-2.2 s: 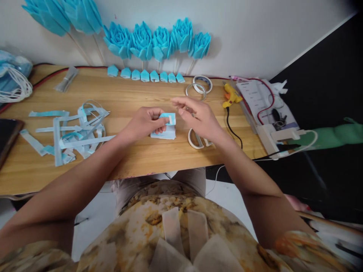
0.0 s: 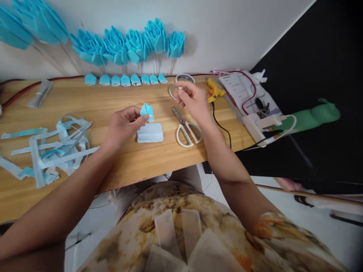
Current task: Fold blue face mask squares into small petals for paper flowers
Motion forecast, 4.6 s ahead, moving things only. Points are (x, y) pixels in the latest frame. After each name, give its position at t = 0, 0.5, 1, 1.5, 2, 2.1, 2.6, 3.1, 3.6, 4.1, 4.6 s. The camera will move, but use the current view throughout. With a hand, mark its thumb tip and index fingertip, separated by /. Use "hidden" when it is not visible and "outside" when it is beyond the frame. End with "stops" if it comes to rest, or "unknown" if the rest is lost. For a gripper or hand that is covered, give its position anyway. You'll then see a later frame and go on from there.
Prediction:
right hand: (177, 87)/(173, 84) (177, 108)/(174, 109) (174, 109)/(173, 109) (176, 106)/(176, 109) (163, 105)/(160, 108) (159, 107)/(156, 108) (158, 108)/(160, 114) (155, 113)/(153, 116) (155, 106)/(148, 105) (147, 112)/(138, 97) (150, 106)/(143, 100)

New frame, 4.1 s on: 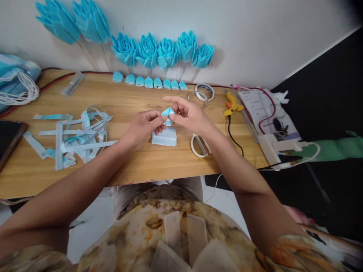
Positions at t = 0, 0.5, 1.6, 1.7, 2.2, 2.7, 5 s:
left hand: (172, 117)/(164, 125) (171, 122)/(164, 127) (170, 126)/(166, 129) (169, 123)/(164, 127) (166, 116)/(161, 124) (169, 118)/(162, 127) (110, 65)/(113, 71)
right hand: (168, 116)/(162, 100) (173, 111)/(166, 104) (175, 108)/(170, 104) (181, 103)/(172, 101) (172, 113)/(169, 101) (171, 116)/(169, 113) (169, 116)/(170, 127)

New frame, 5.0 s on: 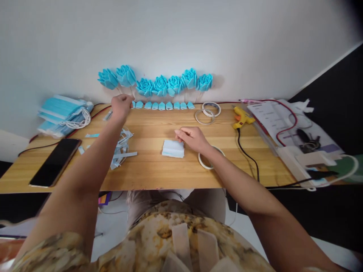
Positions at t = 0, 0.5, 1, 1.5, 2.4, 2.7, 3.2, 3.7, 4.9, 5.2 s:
blue and white mask square: (173, 148) (173, 148) (173, 148) (173, 148) (173, 148) (173, 147) (173, 138) (174, 132) (166, 128) (166, 127)
left hand: (135, 99)/(136, 102) (173, 130)/(169, 139) (172, 135)/(170, 143) (171, 139)/(169, 147) (171, 137)/(170, 144) (171, 134)/(171, 141) (172, 140)/(174, 131) (171, 134)/(168, 139) (167, 132)/(169, 128) (168, 131)/(170, 127)
right hand: (175, 131)/(178, 141) (173, 137)/(180, 145) (174, 143)/(179, 146) (171, 150)/(176, 149) (173, 146)/(175, 149) (173, 145)/(177, 147) (178, 132)/(178, 137) (176, 129)/(179, 134) (183, 130)/(173, 122) (182, 131)/(174, 126)

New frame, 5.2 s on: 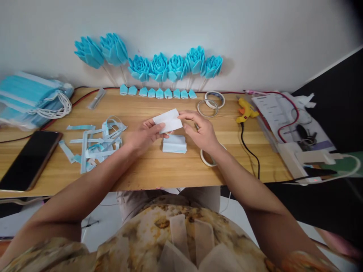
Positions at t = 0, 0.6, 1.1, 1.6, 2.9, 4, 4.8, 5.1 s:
blue and white mask square: (168, 121) (169, 122) (170, 122) (169, 125) (176, 132) (165, 117) (170, 120) (171, 115)
left hand: (169, 126)/(171, 121) (171, 127)/(173, 122) (169, 123)/(173, 121) (172, 129)/(171, 119) (167, 132)/(174, 120) (162, 122)/(159, 103) (166, 122)/(161, 104) (172, 125)/(172, 126)
right hand: (185, 126)/(177, 120) (179, 126)/(180, 127) (181, 127)/(182, 130) (179, 128)/(180, 129) (177, 105)/(171, 103) unknown

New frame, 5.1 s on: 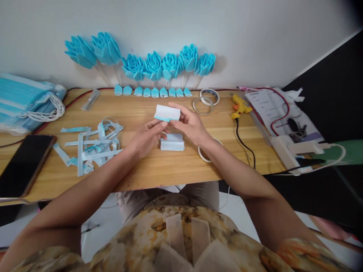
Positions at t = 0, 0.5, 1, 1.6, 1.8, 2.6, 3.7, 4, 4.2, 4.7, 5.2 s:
blue and white mask square: (167, 113) (165, 116) (162, 116) (165, 118) (165, 119) (164, 117) (164, 118) (164, 119) (166, 119) (167, 117) (172, 123)
left hand: (169, 122)/(168, 124) (164, 120)/(162, 127) (160, 119)/(159, 127) (164, 121)/(163, 127) (165, 122)/(163, 127) (163, 120)/(163, 128) (170, 124)/(168, 120) (168, 124)/(167, 117) (166, 124)/(165, 113) (167, 125)/(164, 132) (167, 124)/(166, 129)
right hand: (169, 121)/(167, 104) (171, 120)/(169, 104) (201, 91)/(197, 87) (184, 124)/(174, 108) (176, 124)/(164, 120) (170, 127)/(169, 128) (169, 126)/(171, 126) (170, 125)/(171, 122) (170, 126)/(167, 113) (170, 126)/(167, 115) (168, 129)/(167, 120)

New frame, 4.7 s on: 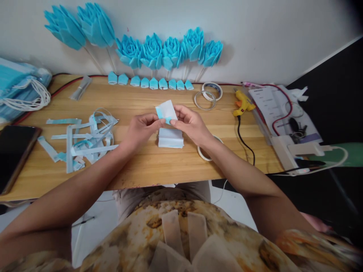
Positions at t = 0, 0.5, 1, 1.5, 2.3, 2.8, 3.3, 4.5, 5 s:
blue and white mask square: (166, 112) (171, 118) (173, 126) (170, 127) (169, 126) (173, 118) (170, 118) (166, 115) (171, 121)
right hand: (169, 122)/(166, 109) (167, 125)/(166, 115) (168, 123)/(169, 121) (179, 121)/(169, 124) (169, 121)/(171, 125) (170, 121)/(176, 123) (172, 117)/(174, 117) (171, 121)/(173, 121) (169, 123)/(175, 126)

